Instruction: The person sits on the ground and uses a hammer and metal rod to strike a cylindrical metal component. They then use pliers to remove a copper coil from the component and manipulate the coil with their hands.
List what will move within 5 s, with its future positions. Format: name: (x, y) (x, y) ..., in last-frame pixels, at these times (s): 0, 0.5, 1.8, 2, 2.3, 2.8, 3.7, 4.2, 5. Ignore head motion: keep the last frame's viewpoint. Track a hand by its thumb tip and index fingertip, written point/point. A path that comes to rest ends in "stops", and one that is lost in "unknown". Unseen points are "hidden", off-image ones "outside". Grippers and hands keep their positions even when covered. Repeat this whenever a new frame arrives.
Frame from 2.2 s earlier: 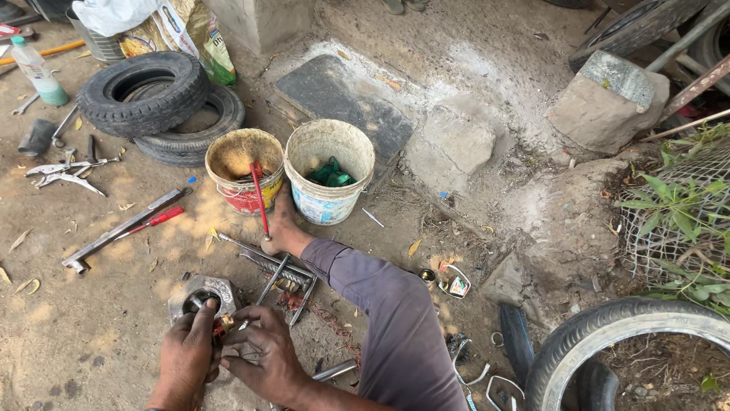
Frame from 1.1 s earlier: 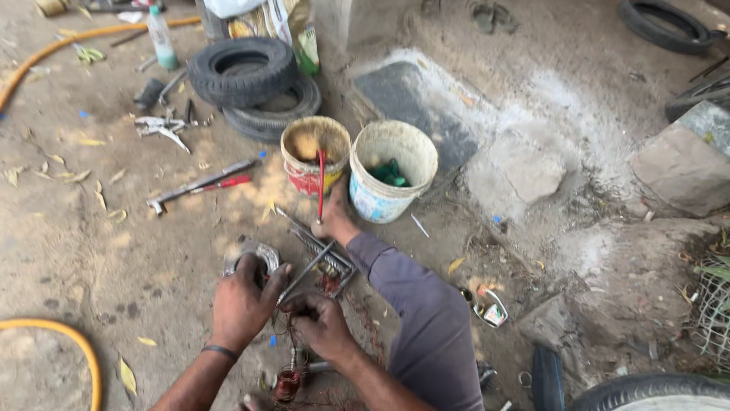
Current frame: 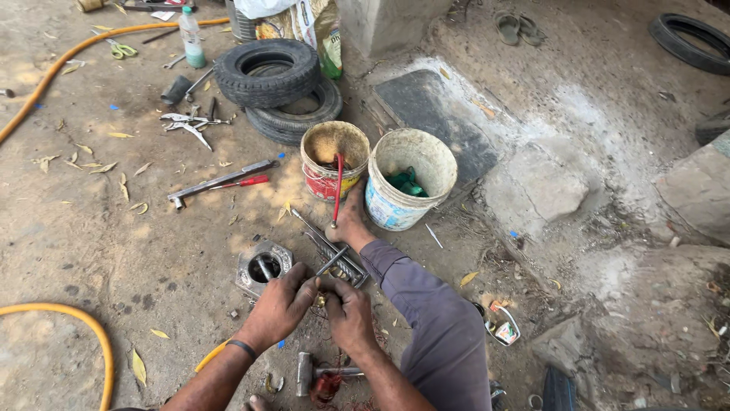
brass cylinder with copper winding: (319, 299) (312, 302) (276, 273) (277, 272) (280, 272) (281, 288) (310, 306) (288, 293) (301, 288)
loose tangled copper wire: (340, 360) (342, 365) (304, 317) (300, 327) (289, 324) (300, 354) (318, 341) (306, 343) (327, 366)
left hand: (317, 280)/(309, 285) (313, 286)/(312, 267) (268, 252)/(271, 269) (270, 257)/(260, 268) (278, 260)/(265, 267) (303, 280)/(278, 278) (309, 306)/(302, 295) (276, 268)/(281, 285) (298, 302)/(294, 269)
right hand: (331, 296)/(318, 284) (332, 295)/(325, 287) (332, 214)/(348, 183) (333, 216)/(362, 171) (327, 220)/(372, 161) (331, 217)/(373, 162) (315, 304)/(308, 299) (309, 327)/(301, 325) (322, 311)/(318, 312)

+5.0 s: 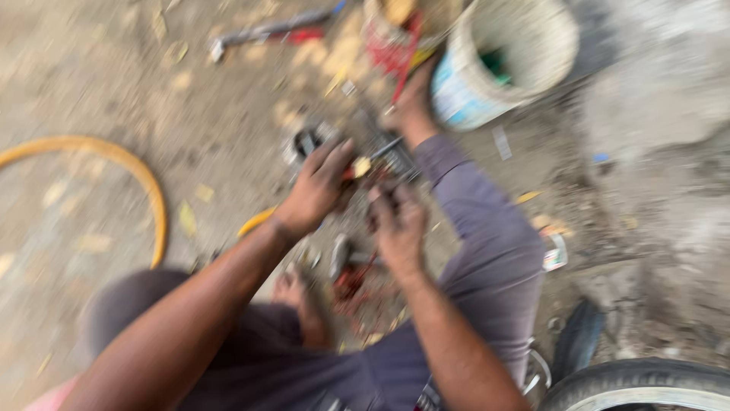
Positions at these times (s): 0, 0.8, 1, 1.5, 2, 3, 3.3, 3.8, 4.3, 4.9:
brass cylinder with copper winding: (356, 169) (339, 184) (338, 178) (349, 208) (367, 194) (350, 194) (348, 190) hidden hidden hidden
loose tangled copper wire: (372, 253) (365, 203) (357, 217) (370, 245) (368, 241) (370, 233) (369, 223) (368, 224) (363, 227) (351, 211)
left hand: (350, 183)/(351, 146) (355, 153)/(350, 167) (346, 167)/(340, 183) (361, 182)/(367, 190) (371, 178)/(372, 161) (360, 163)/(369, 173) (361, 163)/(356, 178) (380, 176)/(385, 170) (375, 181)/(366, 182) (338, 127)/(338, 160)
right hand: (374, 199)/(369, 199) (389, 77)/(398, 57) (360, 209)/(356, 186) (378, 212)/(371, 198) (389, 189)/(398, 185) (382, 194)/(381, 188) (380, 199)/(375, 196) (393, 179)/(391, 166) (392, 185)/(383, 180) (360, 216)/(375, 233)

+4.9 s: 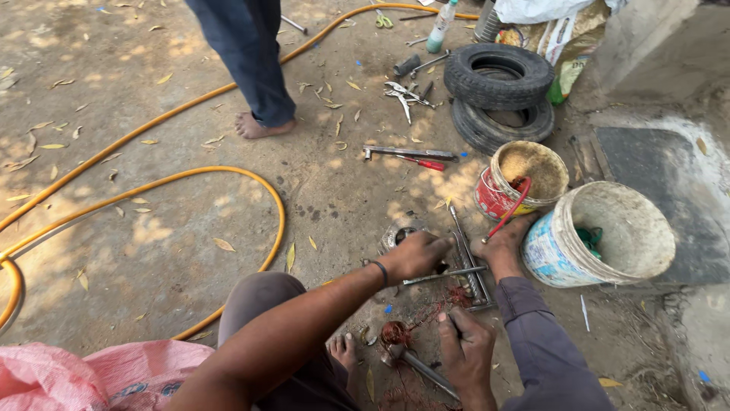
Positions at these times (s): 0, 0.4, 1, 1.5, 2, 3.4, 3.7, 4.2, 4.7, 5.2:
brass cylinder with copper winding: hidden (404, 208) (424, 227) (442, 244) (411, 204) (422, 209) (424, 213) (408, 187) (427, 220) (421, 203)
loose tangled copper wire: (439, 308) (462, 295) (433, 319) (442, 268) (430, 266) (426, 230) (435, 247) (430, 267) (463, 285) (424, 257)
small reddish copper coil: (394, 335) (432, 337) (398, 313) (374, 375) (414, 332) (397, 275) stops
left hand: (453, 240)/(441, 264) (407, 185)/(403, 208) (475, 288)/(479, 281) (445, 226)/(443, 235) (414, 169)/(415, 197) (433, 179)/(417, 205) (444, 189)/(420, 204) (417, 157)/(410, 180) (441, 189)/(419, 210) (431, 172)/(420, 195)
right hand: (446, 316)/(453, 336) (510, 332)/(503, 350) (471, 305)/(475, 282) (445, 287)/(445, 269) (446, 280)/(442, 267) (436, 235)/(435, 226) (441, 243)/(438, 241) (450, 264)/(446, 259) (415, 233)/(425, 232) (443, 252)/(430, 245)

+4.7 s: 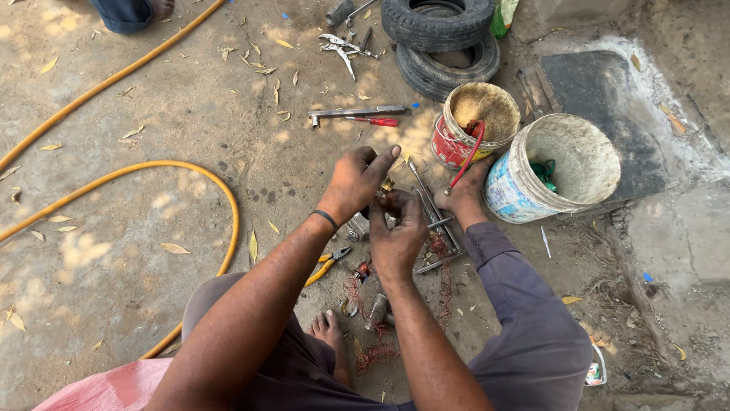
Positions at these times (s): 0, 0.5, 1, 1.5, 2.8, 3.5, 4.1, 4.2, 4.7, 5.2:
brass cylinder with copper winding: (386, 185) (376, 169) (365, 157) (388, 190) (377, 174) (399, 195) (387, 178) (384, 177) (404, 191) (389, 172)
loose tangled copper wire: (431, 245) (389, 223) (400, 220) (434, 251) (388, 230) (426, 204) (405, 221) (407, 220) (426, 211) (401, 225)
left hand: (395, 149)/(375, 175) (381, 133)/(374, 159) (364, 124)/(356, 152) (403, 159)/(375, 180) (383, 143)/(370, 157) (424, 191)/(397, 188) (407, 170)/(387, 174) (406, 169)/(384, 172) (431, 191)/(399, 182) (410, 163)/(386, 170)
right hand: (375, 202)/(385, 198) (407, 214)/(393, 210) (426, 235)/(426, 221) (385, 203)/(396, 193) (391, 267)/(394, 257) (430, 221)/(442, 206) (404, 222)/(409, 215) (404, 223)/(414, 211) (416, 211)/(418, 214) (411, 218)/(418, 211)

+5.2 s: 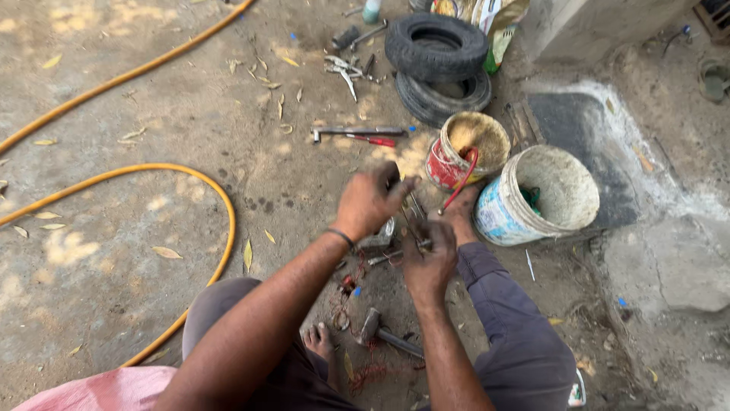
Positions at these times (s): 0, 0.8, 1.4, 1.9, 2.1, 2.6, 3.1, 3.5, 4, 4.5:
brass cylinder with copper winding: (395, 188) (394, 210) (371, 184) (393, 197) (393, 203) (392, 204) (398, 206) (403, 208) (386, 207) (387, 216)
loose tangled copper wire: (401, 240) (407, 263) (373, 254) (403, 239) (431, 261) (428, 262) (431, 254) (423, 252) (431, 254) (432, 265)
left hand: (416, 181)/(391, 186) (411, 182)/(403, 200) (361, 146)/(372, 173) (405, 170)/(382, 185) (409, 177)/(384, 189) (407, 175)/(385, 193) (434, 216)/(419, 213) (404, 170)/(402, 195) (381, 174)/(382, 199) (395, 180)/(385, 206)
right hand: (411, 233)/(418, 228) (434, 212)/(433, 232) (365, 288)/(390, 307) (416, 233)/(421, 223) (385, 225)/(391, 214) (375, 225)/(378, 230) (455, 217)/(453, 225) (451, 235)/(450, 235) (462, 229)/(471, 223) (381, 241)/(379, 234)

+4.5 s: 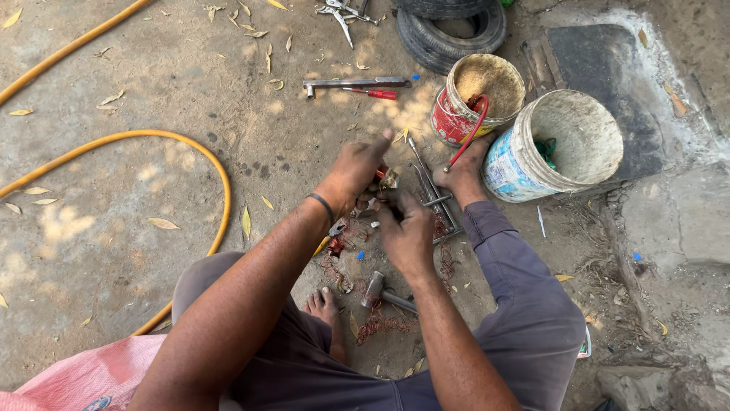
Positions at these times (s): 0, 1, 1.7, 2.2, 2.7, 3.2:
brass cylinder with copper winding: (386, 177) (400, 170) (399, 189) (388, 218) (378, 207) hidden
loose tangled copper wire: (436, 228) (417, 229) (387, 221) (392, 239) (440, 227) (422, 223)
left hand: (393, 136)/(384, 166) (412, 139)/(400, 158) (414, 152)/(399, 165) (418, 192)/(412, 191) (395, 169)/(385, 176) (372, 139)/(356, 145)
right hand: (380, 204)/(378, 197) (433, 229)/(430, 251) (403, 200)/(402, 187) (411, 219)/(401, 220) (472, 231)/(465, 229) (447, 237)/(439, 226)

